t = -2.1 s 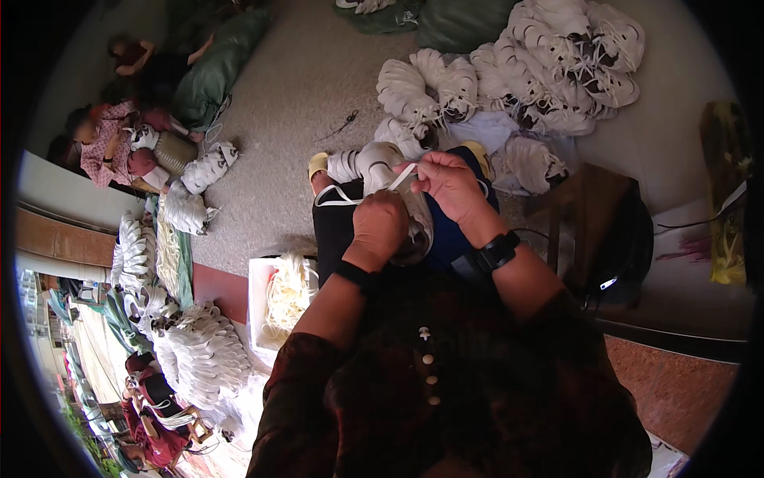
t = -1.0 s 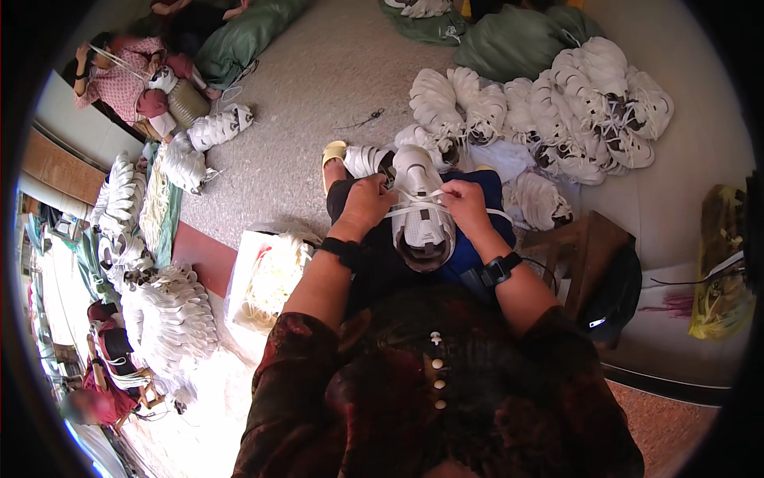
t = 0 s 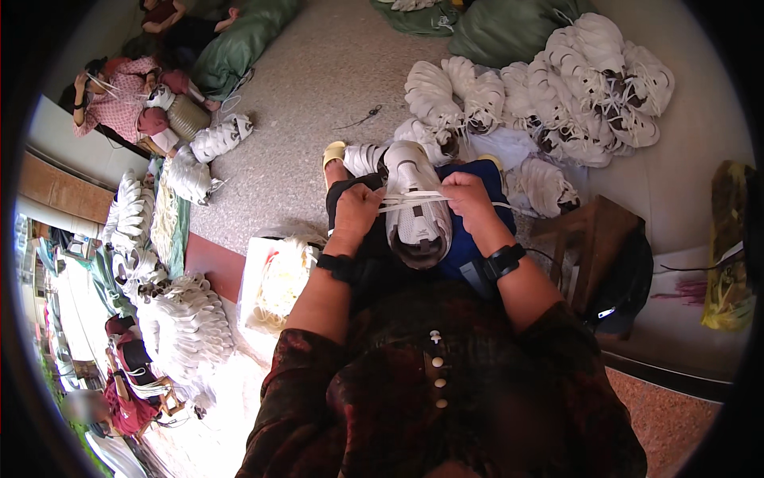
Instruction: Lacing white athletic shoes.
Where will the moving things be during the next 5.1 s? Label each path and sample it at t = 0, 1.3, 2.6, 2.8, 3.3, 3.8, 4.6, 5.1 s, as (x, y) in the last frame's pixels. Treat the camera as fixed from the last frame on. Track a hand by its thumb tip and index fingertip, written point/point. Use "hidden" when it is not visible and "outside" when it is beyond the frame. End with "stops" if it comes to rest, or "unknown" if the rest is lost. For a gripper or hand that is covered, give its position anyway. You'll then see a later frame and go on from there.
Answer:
left hand: (381, 192)/(372, 202) (372, 220)/(369, 222) (189, 270)/(191, 271) (261, 274)/(265, 281) (389, 221)/(387, 223) (390, 218)/(387, 222) (430, 205)/(427, 202) (385, 227)/(387, 231)
right hand: (441, 188)/(444, 191) (453, 211)/(445, 204) (628, 161)/(634, 160) (491, 205)/(497, 205) (437, 198)/(446, 200) (435, 199)/(436, 199) (439, 214)/(440, 207) (436, 212)/(440, 209)

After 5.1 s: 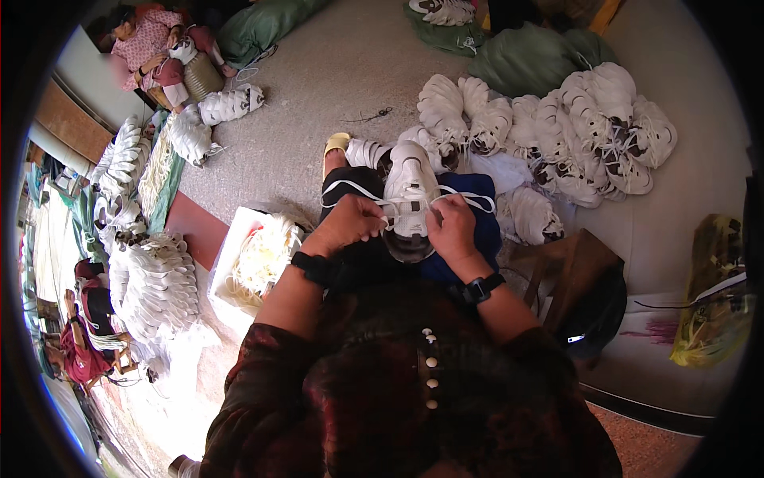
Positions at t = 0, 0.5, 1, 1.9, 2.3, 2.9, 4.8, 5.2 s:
white athletic shoe: (409, 201) (407, 192) (409, 191) (410, 180) (412, 200) stops
left hand: (379, 217)/(380, 222) (382, 187)/(375, 197) (395, 199)/(392, 200) (392, 204)/(392, 200) (398, 211)/(400, 200) (397, 211)/(394, 209) (409, 211)/(410, 209) (408, 213)/(406, 209)
right hand: (430, 212)/(434, 211) (406, 213)/(409, 207) (408, 215)/(408, 200) (403, 205)/(404, 204) (461, 221)/(464, 224) (422, 223)/(417, 216) (419, 201)/(417, 206) (422, 205)/(426, 209)

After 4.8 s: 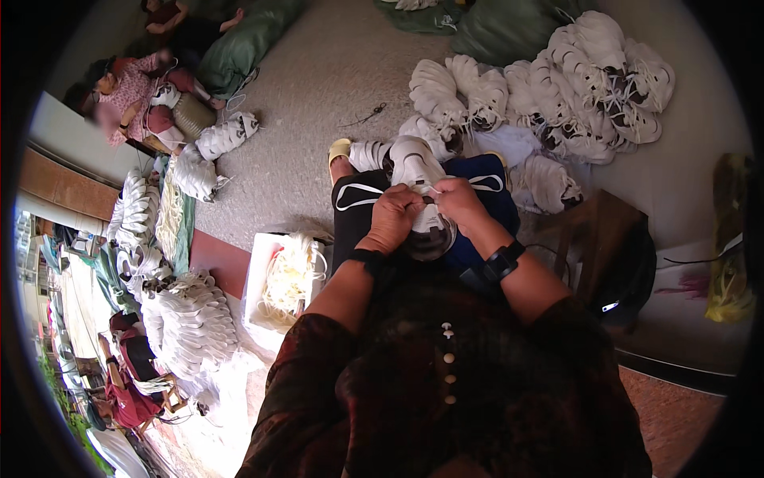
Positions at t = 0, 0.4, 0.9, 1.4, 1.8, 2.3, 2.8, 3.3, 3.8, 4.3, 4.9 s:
left hand: (420, 207)/(420, 205) (419, 209)/(416, 206) (424, 208)/(425, 203) (424, 185)/(423, 189) (415, 187)/(417, 189) (414, 187)/(416, 188) (406, 190)/(406, 188) (412, 207)/(412, 204) (414, 206)/(415, 203) (415, 203)/(417, 198) (419, 201)/(420, 195)
right hand: (429, 194)/(428, 199) (433, 197)/(437, 201) (441, 192)/(441, 195) (449, 186)/(445, 187) (437, 199)/(437, 200) (436, 204)/(433, 202) (428, 203)/(427, 200) (431, 204)/(428, 200) (433, 198)/(433, 195) (440, 197)/(439, 193) (439, 197)/(443, 193)

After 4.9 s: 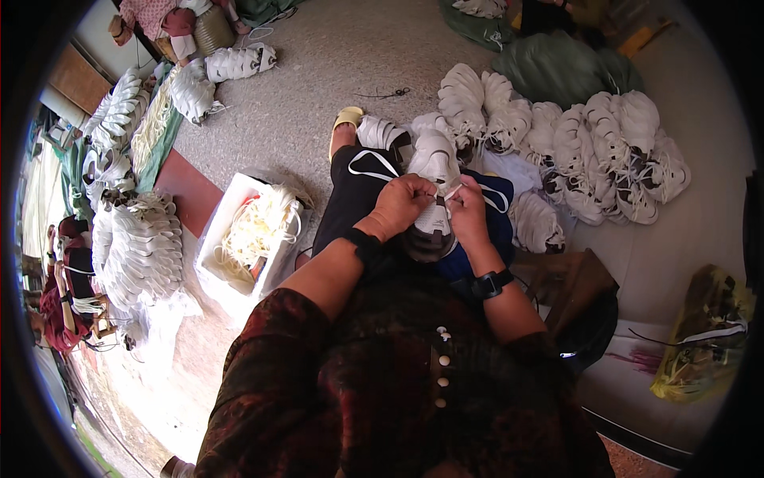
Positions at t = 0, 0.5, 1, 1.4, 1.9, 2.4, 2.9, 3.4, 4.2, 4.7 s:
left hand: (428, 199)/(430, 194) (437, 190)/(437, 191) (430, 197)/(434, 186) (426, 206)/(429, 200) (429, 205)/(430, 200) (430, 203)/(425, 203) (425, 206)/(428, 199) (416, 200)/(419, 199) (192, 188)/(192, 198) (399, 198)/(396, 185)
right hand: (446, 202)/(452, 199) (450, 203)/(450, 195) (451, 206)/(449, 198) (451, 207)/(449, 199) (449, 207)/(448, 198) (447, 206)/(445, 198) (445, 206)/(444, 197) (443, 204)/(444, 198) (597, 249)/(595, 249) (454, 203)/(457, 203)

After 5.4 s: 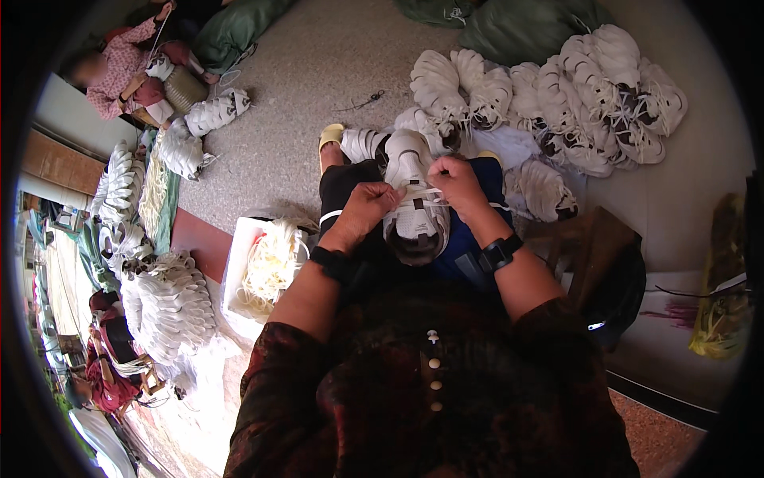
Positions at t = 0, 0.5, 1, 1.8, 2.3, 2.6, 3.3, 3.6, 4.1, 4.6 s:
white shoelace: (415, 194) (416, 196) (416, 199) (413, 189) (414, 182) (416, 178) (415, 187) (415, 184) (419, 181) (414, 184)
left hand: (399, 196)/(399, 204) (383, 198)/(374, 187) (398, 231)/(388, 196) (395, 213)/(390, 191) (400, 196)/(395, 194) (397, 180)/(395, 178) (323, 207)/(326, 208) (240, 246)/(241, 249) (279, 239)/(276, 246) (388, 191)/(384, 197)
right hand: (432, 175)/(430, 179) (452, 197)/(453, 194) (440, 221)/(445, 193) (437, 198)/(436, 183) (433, 193)/(436, 180) (427, 188)/(431, 180) (477, 194)/(484, 196) (588, 184)/(587, 185) (582, 193)/(586, 194) (435, 185)/(447, 189)

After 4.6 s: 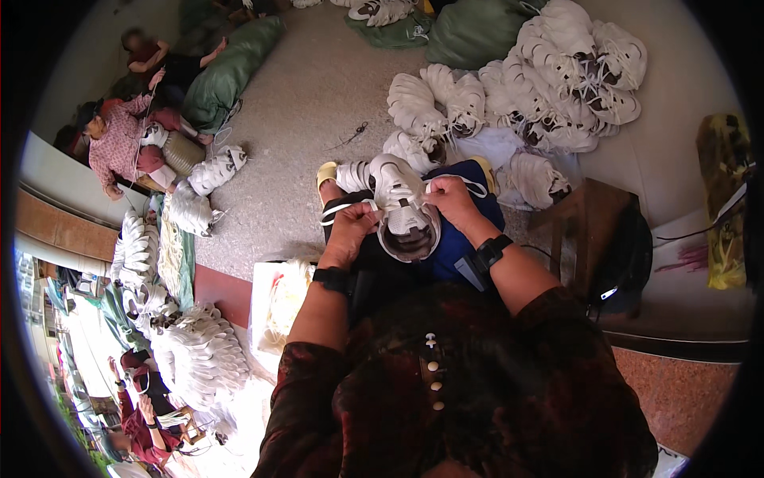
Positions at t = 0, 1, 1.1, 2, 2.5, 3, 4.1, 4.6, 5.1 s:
white athletic shoe: (402, 208) (400, 206) (400, 207) (399, 192) (405, 206) (405, 197) (403, 207) stops
left hand: (381, 212)/(377, 218) (379, 205)/(379, 213) (380, 205)/(380, 214) (380, 220)/(381, 214) (399, 220)/(397, 219) (415, 211)/(410, 211) (378, 238)/(376, 224) (295, 251)/(298, 250) (345, 246)/(345, 252)
right hand: (423, 198)/(434, 199) (421, 210)/(425, 200) (421, 209)/(424, 199) (387, 218)/(388, 216) (446, 183)/(446, 191) (441, 189)/(441, 199) (446, 213)/(443, 209) (509, 171)/(511, 172) (461, 187)/(465, 188)

